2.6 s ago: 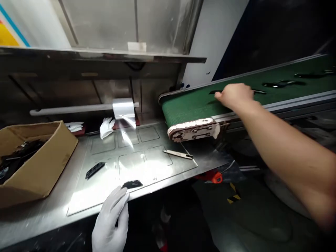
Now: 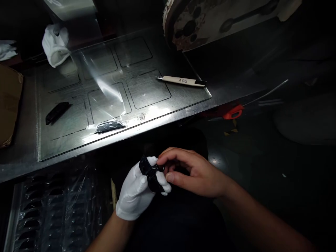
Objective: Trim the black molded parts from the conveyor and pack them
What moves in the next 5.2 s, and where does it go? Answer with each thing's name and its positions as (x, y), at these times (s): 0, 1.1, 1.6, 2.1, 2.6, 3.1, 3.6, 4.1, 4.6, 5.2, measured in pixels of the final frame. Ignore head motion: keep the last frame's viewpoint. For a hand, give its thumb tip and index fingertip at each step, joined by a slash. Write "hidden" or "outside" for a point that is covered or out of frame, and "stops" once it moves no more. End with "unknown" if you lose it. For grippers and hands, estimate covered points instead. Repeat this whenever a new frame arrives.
black molded part: (151, 175) (127, 175) (118, 176) (107, 178) (132, 174) (113, 179) (118, 189) (126, 190) (121, 190) (135, 193)
white utility knife: (182, 81) (182, 81) (182, 81) (173, 88) (168, 92) (153, 147) (144, 170) (149, 177) (162, 152) (148, 165)
left hand: (145, 175)/(156, 159) (127, 186)/(139, 168) unknown
right hand: (164, 175)/(158, 165) (140, 170)/(142, 167) unknown

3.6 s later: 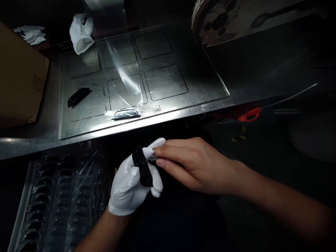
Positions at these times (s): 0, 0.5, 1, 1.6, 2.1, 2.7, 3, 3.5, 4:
black molded part: (142, 166) (147, 168) (144, 166) (154, 172) (151, 168) (138, 162) (136, 162) (138, 165) (136, 167)
white utility knife: (158, 158) (162, 166) (179, 142) (163, 155) (170, 144) (166, 161) (164, 161) (165, 163) (192, 109)
left hand: (139, 167)/(154, 149) (143, 166)/(158, 152) (139, 165)/(157, 151) (159, 172)/(166, 161) (153, 166)/(160, 156) (136, 161)/(138, 148) (134, 162)/(136, 149) (139, 165)/(137, 152) (136, 170)/(135, 155)
right hand: (161, 165)/(151, 160) (168, 173)/(154, 165) (183, 154)/(164, 138) (173, 158)/(158, 146) (178, 153)/(168, 144) (171, 167)/(165, 160) (173, 166)/(167, 161) (175, 168)/(173, 168) (189, 118)/(179, 113)

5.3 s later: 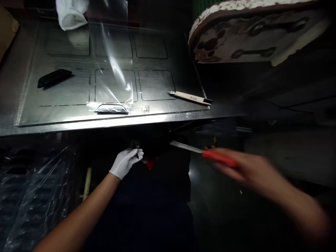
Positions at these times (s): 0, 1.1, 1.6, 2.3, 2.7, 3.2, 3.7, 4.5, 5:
black molded part: (138, 149) (139, 156) (140, 157) (122, 138) (105, 90) (116, 97) stops
white utility knife: (191, 98) (191, 98) (191, 98) (191, 98) (191, 98) (192, 97) (192, 97) (194, 98) (163, 95)
orange air blow gun: (219, 158) (245, 133) (220, 129) stops
clear plastic film on a roll: (109, 39) (109, 39) (109, 39) (109, 39) (109, 39) (109, 39) (109, 39) (107, 8) (108, 7)
left hand: (137, 150)/(138, 151) (146, 159)/(144, 152) (141, 156)/(142, 147) (122, 146)/(119, 125) (86, 101)/(91, 96) (88, 105)/(94, 95) (112, 110)/(111, 109) (117, 108)/(117, 110) (105, 111)/(105, 99)
right hand: (206, 174)/(202, 164) (237, 132)/(239, 125) (186, 137)/(183, 138) (129, 139)/(129, 139) (120, 91)/(124, 94) (162, 81)/(163, 85) (196, 101)/(194, 99) (198, 102)/(195, 99) (173, 100)/(167, 95)

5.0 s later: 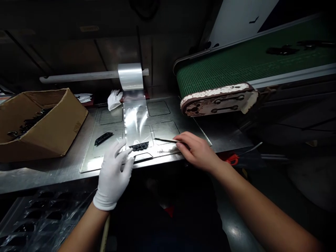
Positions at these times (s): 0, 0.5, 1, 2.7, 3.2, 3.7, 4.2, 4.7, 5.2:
black molded part: (143, 157) (143, 157) (143, 157) (43, 233) (51, 220) hidden hidden hidden hidden
white utility knife: (171, 141) (142, 148) (186, 130) hidden (183, 133) stops
left hand: (133, 157)/(133, 149) (126, 155)/(130, 153) (131, 156)/(133, 149) (45, 223)/(47, 231) (51, 221)/(46, 233) (137, 155)/(140, 150) (135, 152)/(142, 148) (135, 152)/(140, 150) (132, 136)/(135, 135)
right hand: (178, 144)/(173, 140) (148, 148)/(145, 149) (192, 133)/(186, 130) (139, 214)/(141, 216) (154, 200)/(154, 203) (165, 189)/(165, 188) stops

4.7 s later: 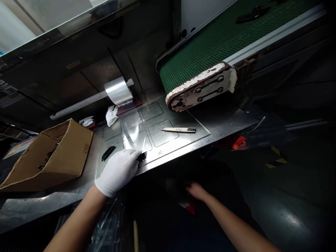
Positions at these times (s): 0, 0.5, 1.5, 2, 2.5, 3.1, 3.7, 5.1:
black molded part: (248, 17) (248, 17) (246, 13) (252, 13) (165, 170) (171, 194) (167, 195) (172, 205)
black plastic sprue: hidden hidden hidden hidden (169, 163) (177, 188) (173, 190) hidden
left hand: (136, 159)/(141, 156) (130, 146)/(133, 144) unknown
right hand: (182, 185)/(183, 187) (182, 185)/(184, 188) (247, 15)/(242, 25) outside (172, 163)/(177, 162) (177, 184)/(181, 188) (173, 185)/(171, 190) (176, 200)/(178, 201)

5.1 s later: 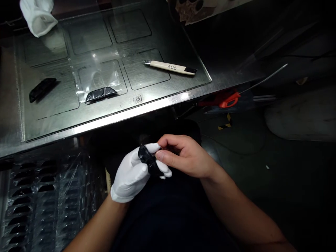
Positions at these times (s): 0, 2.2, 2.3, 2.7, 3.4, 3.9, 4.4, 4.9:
black molded part: (150, 161) hidden (142, 157) (124, 157) (133, 156) (130, 160) (124, 165) (126, 168)
white utility knife: (171, 67) (163, 64) (166, 60) (146, 140) (143, 146) (140, 156) (136, 157) (138, 162)
right hand: (155, 156)/(157, 156) (168, 63)/(165, 61) (170, 64)/(167, 63) (154, 147)/(141, 142) (146, 151)/(142, 151) (146, 161)/(145, 160) (141, 162)/(140, 161) (145, 169)/(147, 167)

